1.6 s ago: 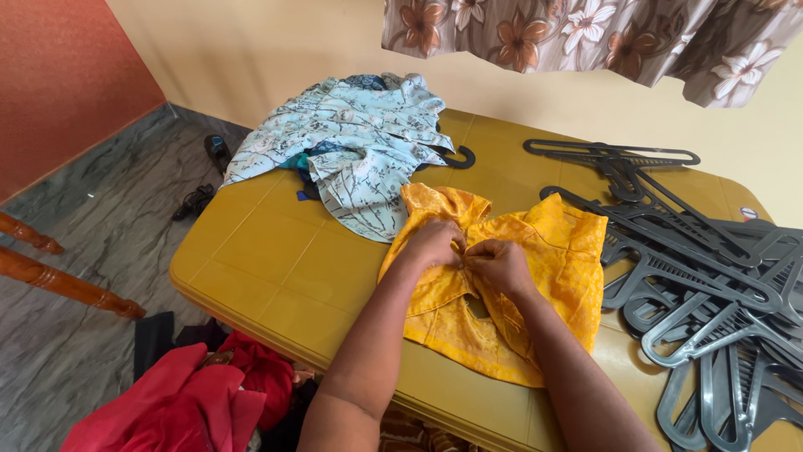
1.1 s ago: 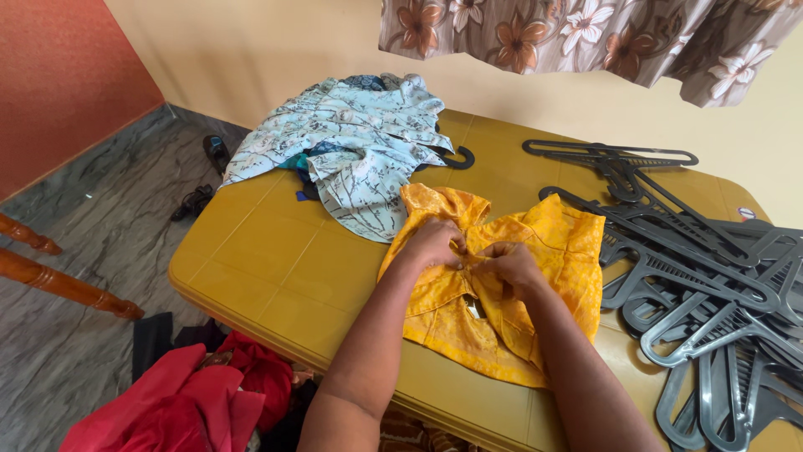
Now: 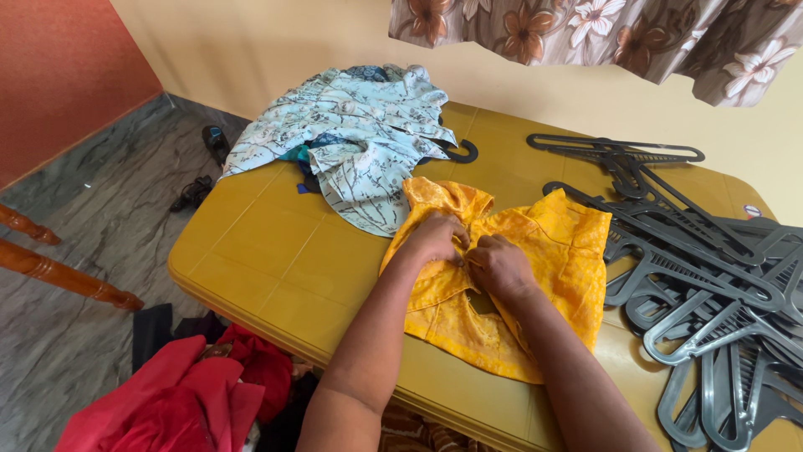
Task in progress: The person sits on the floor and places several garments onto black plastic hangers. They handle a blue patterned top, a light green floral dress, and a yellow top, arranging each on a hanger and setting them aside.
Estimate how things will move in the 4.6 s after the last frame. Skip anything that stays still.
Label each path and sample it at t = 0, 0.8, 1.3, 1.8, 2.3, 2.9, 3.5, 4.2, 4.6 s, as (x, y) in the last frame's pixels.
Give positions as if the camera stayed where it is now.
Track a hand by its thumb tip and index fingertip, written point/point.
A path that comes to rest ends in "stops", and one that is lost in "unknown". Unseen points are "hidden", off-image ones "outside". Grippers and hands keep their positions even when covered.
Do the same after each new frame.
left hand: (458, 264)/(465, 246) (467, 254)/(465, 247) (465, 252)/(461, 246) (461, 253)/(458, 246) (461, 268)/(462, 245) (456, 279)/(466, 242) (455, 281)/(465, 244) (451, 279)/(462, 243) (457, 275)/(464, 243)
right hand: (471, 264)/(471, 262) (481, 266)/(478, 259) (476, 270)/(480, 266) (485, 267)/(483, 261) (485, 261)/(483, 254) (482, 261)/(477, 257) (469, 277)/(467, 275) (488, 283)/(479, 275) (481, 282)/(483, 276)

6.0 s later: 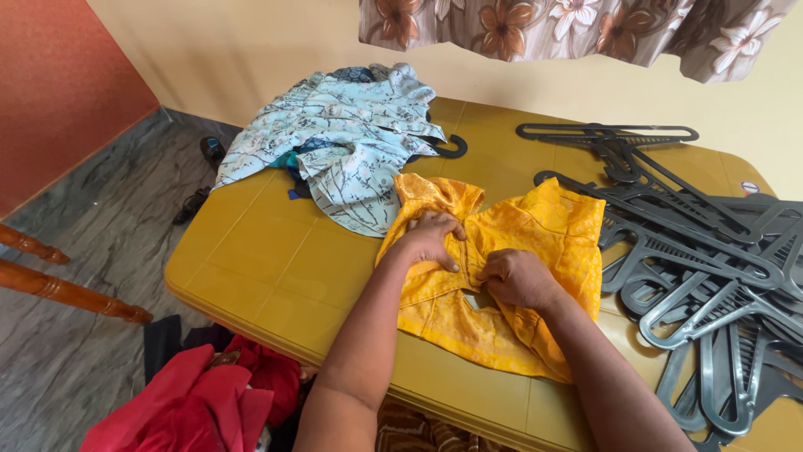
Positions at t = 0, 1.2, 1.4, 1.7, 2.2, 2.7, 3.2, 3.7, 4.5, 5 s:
yellow blouse: (489, 272) (492, 287) (494, 283) (487, 277) (516, 333) (531, 184) (497, 308) (495, 315) (492, 306) (497, 305)
left hand: (453, 274)/(458, 240) (447, 306)/(438, 252) (420, 328)/(410, 289) (365, 291)/(372, 269) (292, 273)/(297, 227) (323, 81)/(344, 50) (362, 343)/(376, 301) (479, 273)/(469, 235) (456, 234)/(435, 216) (457, 239)/(430, 208)
right hand: (492, 281)/(480, 279) (531, 311)/(530, 275) (556, 381)/(567, 353) (591, 352)/(588, 351) outside outside (646, 388)/(635, 370) (532, 304)/(542, 276) (545, 261)/(556, 237) (666, 277)/(688, 263)

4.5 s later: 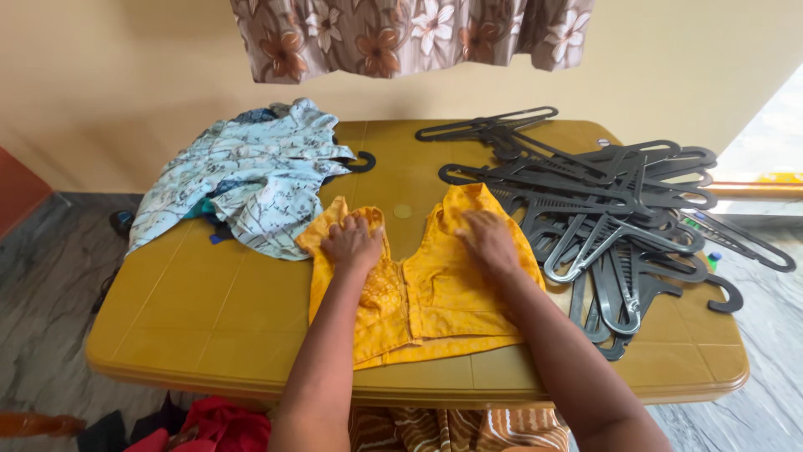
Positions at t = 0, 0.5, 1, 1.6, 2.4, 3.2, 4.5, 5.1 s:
black plastic hanger: (540, 186) (540, 186) (572, 164) (447, 203) (476, 222) (462, 226) (420, 226) (376, 203)
left hand: (380, 229)/(359, 219) (382, 233)/(352, 212) (367, 229)/(355, 222) (348, 217)/(347, 223) (343, 220)/(339, 219) (340, 221)/(337, 220) (366, 222)/(363, 210) (343, 215)/(337, 206)
right hand: (455, 232)/(460, 210) (553, 223)/(565, 209) (616, 157)/(621, 158) (498, 186)/(500, 181) (505, 202)/(504, 197) (484, 207)/(485, 203) (443, 218)/(444, 213) (427, 221)/(442, 221)

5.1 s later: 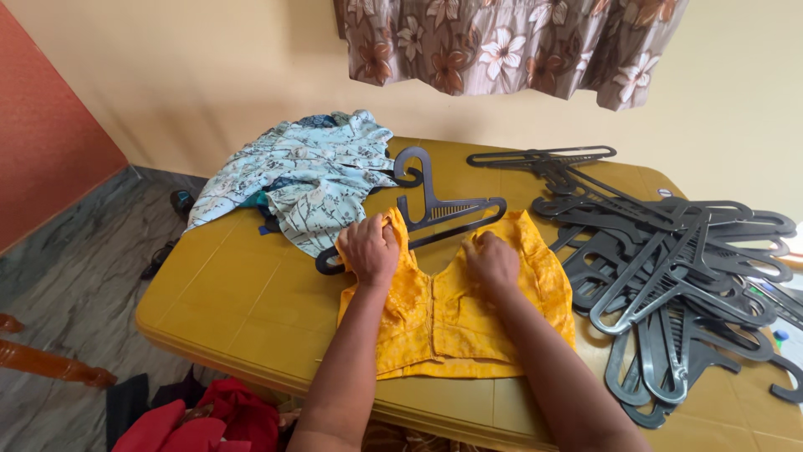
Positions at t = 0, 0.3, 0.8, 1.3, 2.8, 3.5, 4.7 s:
yellow blouse: (452, 308) (454, 309) (456, 306) (456, 305) (455, 301) (452, 289) (443, 316)
black plastic hanger: (420, 220) (415, 218) (415, 219) (416, 215) (440, 226) (438, 216) (502, 205)
left hand: (385, 225)/(380, 217) (382, 226)/(376, 218) (381, 225)/(373, 218) (379, 223)/(371, 216) (401, 227)/(395, 222) (394, 223)/(390, 214) (382, 233)/(344, 192)
right hand: (464, 243)/(479, 245) (469, 241)/(476, 237) (512, 230)/(502, 230) (493, 232)/(500, 213) (488, 211)/(489, 203) (513, 202)/(528, 178) (530, 219)/(541, 216)

